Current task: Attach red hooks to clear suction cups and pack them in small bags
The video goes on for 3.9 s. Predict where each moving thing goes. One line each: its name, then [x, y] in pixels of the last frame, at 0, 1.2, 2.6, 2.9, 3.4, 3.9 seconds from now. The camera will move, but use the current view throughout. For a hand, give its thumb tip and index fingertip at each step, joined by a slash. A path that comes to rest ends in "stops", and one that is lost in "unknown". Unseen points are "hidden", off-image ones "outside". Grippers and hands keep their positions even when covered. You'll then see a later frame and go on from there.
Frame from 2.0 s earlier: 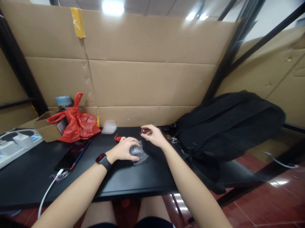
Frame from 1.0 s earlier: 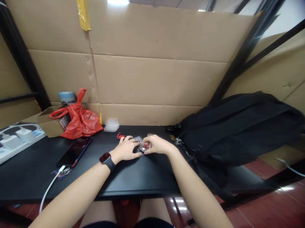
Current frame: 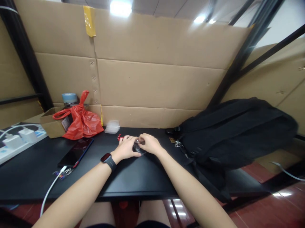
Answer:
small clear zip bag: [139, 146] [140, 141] [139, 145] [139, 145] [137, 145] [131, 133]
pair of clear suction cups with red hooks: [141, 141] [139, 141] [139, 145] [138, 145] [138, 145] [132, 133]
left hand: [141, 156]/[140, 141] [138, 153]/[137, 147] [133, 145]/[135, 141] [131, 144]/[135, 142] [125, 136]/[128, 134] [113, 139]/[122, 135]
right hand: [140, 144]/[141, 143] [145, 143]/[144, 145] [144, 144]/[142, 141] [143, 148]/[141, 145] [142, 147]/[140, 146] [138, 139]/[132, 137]

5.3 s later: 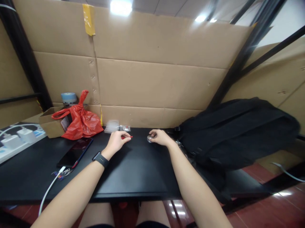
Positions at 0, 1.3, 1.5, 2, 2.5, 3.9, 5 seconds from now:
clear suction cup: [150, 138] [133, 134] [133, 134] [134, 140] [141, 148] stops
small red hook: [131, 137] [130, 134] [132, 135] [136, 139] [141, 147] stops
clear suction cup: hidden hidden hidden hidden [150, 138] [150, 138] [132, 134]
left hand: [130, 138]/[131, 138] [130, 134]/[131, 134] [132, 135]/[132, 135] [128, 135]/[130, 133] [124, 143]/[123, 144] [129, 136]/[128, 138] [129, 135]/[131, 135]
right hand: [151, 140]/[150, 135] [132, 135]/[133, 134] [134, 133]/[132, 135] [138, 138]/[138, 140] [149, 142]/[148, 137] [150, 142]/[149, 135] [130, 140]/[133, 135]

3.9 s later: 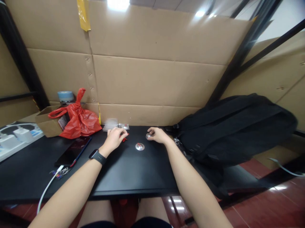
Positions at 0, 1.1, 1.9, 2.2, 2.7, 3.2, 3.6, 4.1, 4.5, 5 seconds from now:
clear suction cup: [140, 146] [140, 146] [140, 146] [140, 146] [139, 147] [133, 136] [132, 136] [136, 134] [139, 132] [145, 129]
small red hook: [139, 145] [139, 145] [139, 145] [139, 145] [139, 144] [136, 135] [134, 135] [139, 135] [142, 132] [148, 129]
clear suction cup: [149, 136] [130, 132] [131, 133] [130, 138] [131, 139] [132, 136] [131, 136] [136, 134] [138, 132] [144, 129]
small red hook: [127, 134] [128, 132] [131, 134] [132, 137] [129, 138] [130, 136] [129, 135] [133, 135] [135, 132] [141, 129]
small clear zip bag: hidden hidden hidden hidden hidden hidden hidden hidden [105, 127] [113, 127]
left hand: [127, 134]/[126, 136] [128, 133]/[129, 133] [128, 130]/[130, 130] [134, 140]/[133, 137] [130, 137]/[131, 139] [131, 136]/[131, 137] [131, 136]/[131, 137] [111, 137]/[112, 136] [105, 130]/[108, 128] [113, 126]/[112, 127]
right hand: [149, 140]/[148, 133] [128, 138]/[132, 133] [133, 134]/[134, 137] [134, 135]/[134, 137] [140, 148]/[139, 146] [133, 136]/[135, 136] [131, 137]/[130, 132] [135, 136]/[135, 130] [137, 134]/[137, 128] [143, 131]/[143, 125]

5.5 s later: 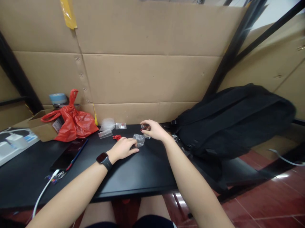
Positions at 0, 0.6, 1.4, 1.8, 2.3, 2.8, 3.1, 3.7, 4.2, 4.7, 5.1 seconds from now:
clear suction cup: [145, 127] [145, 139] [139, 139] [139, 141] [136, 136] hidden hidden hidden hidden hidden hidden
clear suction cup: [144, 127] [144, 139] [139, 139] [138, 142] [135, 136] hidden hidden hidden hidden hidden hidden
small clear zip bag: [139, 140] [132, 138] [129, 138] [129, 138] [130, 139] [131, 136] [135, 139] [132, 137] [130, 140] [130, 139] [132, 141]
left hand: [140, 150]/[136, 148] [138, 153]/[140, 145] [137, 155]/[140, 149] [137, 155]/[141, 149] [136, 154]/[141, 150] [124, 144]/[131, 140] [129, 144]/[131, 141] [131, 143]/[130, 144] [127, 140]/[128, 140] [125, 139]/[128, 134] [126, 143]/[128, 138]
right hand: [143, 132]/[140, 125] [143, 149]/[143, 141] [139, 146]/[139, 140] [144, 146]/[138, 141] [135, 139]/[136, 134] [139, 137]/[137, 140] [146, 137]/[137, 137] [138, 137]/[138, 138] [136, 137]/[135, 137] [135, 138]/[132, 134] [137, 142]/[136, 139]

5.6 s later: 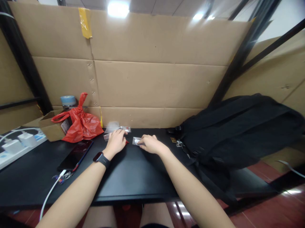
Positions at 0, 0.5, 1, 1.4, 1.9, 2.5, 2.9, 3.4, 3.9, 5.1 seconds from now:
small clear zip bag: [137, 141] [133, 130] stops
clear suction cup: hidden hidden [151, 138] [151, 137] [139, 133] [133, 134] [132, 134] [133, 136] [136, 140] [142, 151]
small red hook: hidden hidden [124, 141] [126, 142] [130, 135] [130, 134] [131, 135] [134, 136] [138, 139] [143, 150]
left hand: [123, 138]/[127, 136] [114, 135]/[117, 134] [126, 143]/[127, 141] [127, 142]/[128, 143] [130, 137]/[133, 137] [131, 136]/[131, 132] [131, 137]/[132, 134] [131, 137]/[135, 133] [131, 145]/[134, 138] [127, 145]/[127, 147]
right hand: [141, 146]/[137, 145] [138, 136]/[134, 132] [151, 143]/[149, 137] [150, 139]/[149, 134] [138, 138]/[137, 131] [132, 143]/[133, 131] [133, 136]/[134, 138] [135, 138]/[135, 141] [141, 138]/[140, 140] [151, 142]/[150, 137]

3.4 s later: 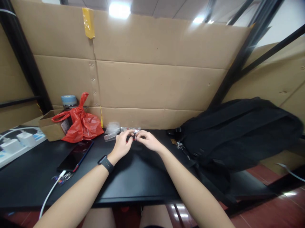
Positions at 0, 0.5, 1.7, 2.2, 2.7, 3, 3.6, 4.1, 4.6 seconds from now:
clear suction cup: [134, 137] [137, 141] [143, 153] stops
small red hook: [135, 137] [140, 140] [144, 151] stops
clear suction cup: hidden hidden [152, 139] [152, 139] [148, 136] [141, 136] [140, 137] [136, 136] [135, 135]
small red hook: hidden hidden [130, 144] [135, 158] [137, 156] [130, 153] [130, 144] [133, 137] [132, 136]
left hand: [132, 138]/[136, 133] [132, 146]/[135, 139] [128, 146]/[127, 147] [133, 157]/[139, 157] [137, 155]/[136, 156] [131, 145]/[132, 145] [131, 144]/[131, 145] [133, 138]/[134, 138] [132, 137]/[133, 138]
right hand: [136, 139]/[137, 142] [142, 139]/[141, 141] [152, 143]/[151, 138] [152, 143]/[151, 138] [148, 140]/[146, 136] [141, 142]/[138, 136] [139, 143]/[137, 137] [135, 143]/[135, 133] [134, 142]/[135, 133]

